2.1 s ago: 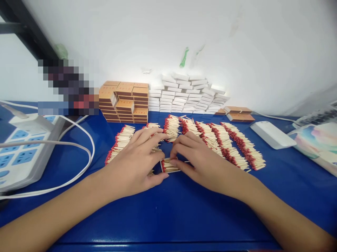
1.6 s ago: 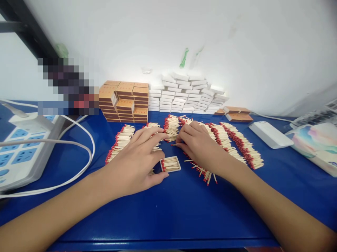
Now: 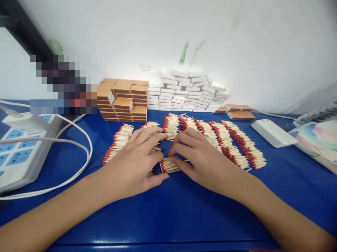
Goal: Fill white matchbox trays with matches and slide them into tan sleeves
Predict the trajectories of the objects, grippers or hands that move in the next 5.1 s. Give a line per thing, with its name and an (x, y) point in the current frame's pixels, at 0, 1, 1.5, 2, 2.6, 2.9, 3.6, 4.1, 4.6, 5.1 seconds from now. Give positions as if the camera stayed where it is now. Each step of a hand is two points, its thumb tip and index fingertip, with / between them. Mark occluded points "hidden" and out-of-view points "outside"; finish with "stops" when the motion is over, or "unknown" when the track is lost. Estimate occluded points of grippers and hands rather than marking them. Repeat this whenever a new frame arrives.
right hand: (173, 153)/(172, 158) (179, 144)/(182, 147) (175, 143)/(177, 144) (176, 150)/(178, 153) (172, 158)/(172, 162) (172, 158)/(169, 160) (171, 161)/(168, 161) (176, 150)/(170, 152) (176, 141)/(173, 141) (177, 139)/(178, 144)

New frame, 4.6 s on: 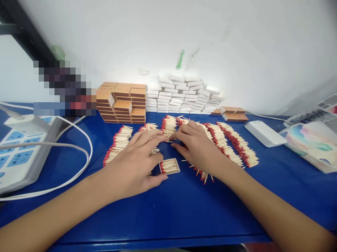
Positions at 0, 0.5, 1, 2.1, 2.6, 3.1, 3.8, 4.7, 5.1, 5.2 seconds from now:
right hand: (174, 142)/(171, 141) (175, 140)/(176, 144) (169, 144)/(171, 145) (171, 166)/(175, 169) (174, 151)/(176, 154) (174, 142)/(177, 146) (172, 142)/(175, 146) (169, 163)/(173, 167) (168, 161)/(173, 165) (169, 160)/(173, 164)

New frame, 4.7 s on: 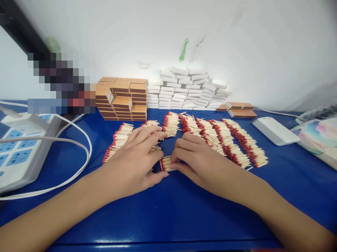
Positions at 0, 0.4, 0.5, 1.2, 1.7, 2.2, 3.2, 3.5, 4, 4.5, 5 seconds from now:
white tray full of matches: (168, 164) (168, 164) (169, 164) (169, 165) (168, 165) (168, 164) (169, 165) (169, 165) (171, 163) (174, 160) (172, 158)
left hand: (166, 170)/(158, 163) (167, 169)/(159, 162) (166, 169)/(159, 162) (166, 169)/(160, 161) (167, 169)/(161, 161) (166, 169)/(160, 161) (166, 169)/(161, 161) (167, 169)/(161, 160) (167, 171)/(161, 160) (167, 167)/(164, 158) (166, 164)/(165, 155)
right hand: (171, 162)/(175, 167) (170, 160)/(175, 164) (170, 159)/(175, 163) (173, 160)/(172, 167) (176, 165)/(173, 173) (174, 160)/(175, 166) (176, 161)/(176, 172) (176, 162)/(177, 171) (186, 152)/(182, 161) (250, 97)/(247, 101) (186, 107)/(190, 113)

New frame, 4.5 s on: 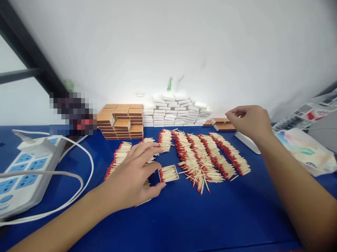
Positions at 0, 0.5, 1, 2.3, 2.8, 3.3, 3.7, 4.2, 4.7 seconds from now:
white tray full of matches: (168, 174) (167, 172) (169, 175) (158, 150) (160, 155) (163, 153) (159, 157) (159, 160) (158, 167)
tan matchbox sleeve: (122, 123) (122, 123) (121, 124) (176, 148) (176, 150) (180, 149) (177, 153) (176, 157) (171, 164)
left hand: (163, 180)/(161, 172) (162, 178)/(161, 169) (164, 182)/(162, 173) (154, 158)/(149, 151) (157, 164)/(154, 152) (157, 162)/(155, 150) (159, 165)/(160, 149) (161, 170)/(163, 151) (167, 185)/(169, 149)
right hand: (227, 115)/(225, 118) (176, 126)/(180, 131) (124, 126)/(131, 132) (181, 146)/(188, 155) (182, 145)/(186, 156) (185, 145)/(188, 156) (182, 149)/(186, 160) (182, 154)/(185, 164) (179, 154)/(162, 166)

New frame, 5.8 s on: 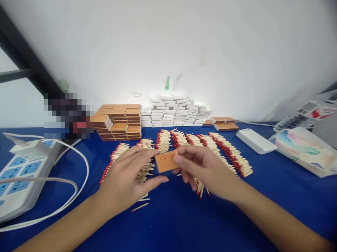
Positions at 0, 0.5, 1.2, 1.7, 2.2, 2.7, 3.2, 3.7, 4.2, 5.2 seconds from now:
tan matchbox sleeve: (167, 162) (214, 122) (211, 124) (209, 125) hidden hidden hidden hidden hidden hidden
left hand: (165, 176)/(160, 154) (157, 168)/(161, 154) stops
right hand: (175, 155)/(177, 159) (216, 118)/(218, 124) (208, 127)/(213, 126) (207, 126)/(212, 125) unknown

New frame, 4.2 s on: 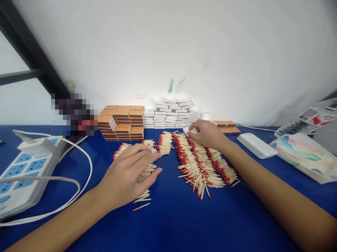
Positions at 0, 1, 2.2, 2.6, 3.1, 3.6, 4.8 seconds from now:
empty white matchbox tray: (187, 132) (192, 129) (167, 178) stops
red-tipped match: hidden hidden (140, 207) (141, 209) (147, 213) (169, 177) hidden
left hand: (158, 169)/(163, 156) (158, 167)/(163, 156) (148, 153)/(149, 148) (149, 155)/(149, 149) (149, 155)/(150, 150) (162, 187)/(165, 169) (165, 183)/(161, 174)
right hand: (188, 132)/(191, 133) (191, 129)/(197, 132) (145, 206)/(149, 203) (147, 206)/(150, 207) (152, 206)/(158, 204) (176, 172)/(179, 175) (169, 176)/(171, 184)

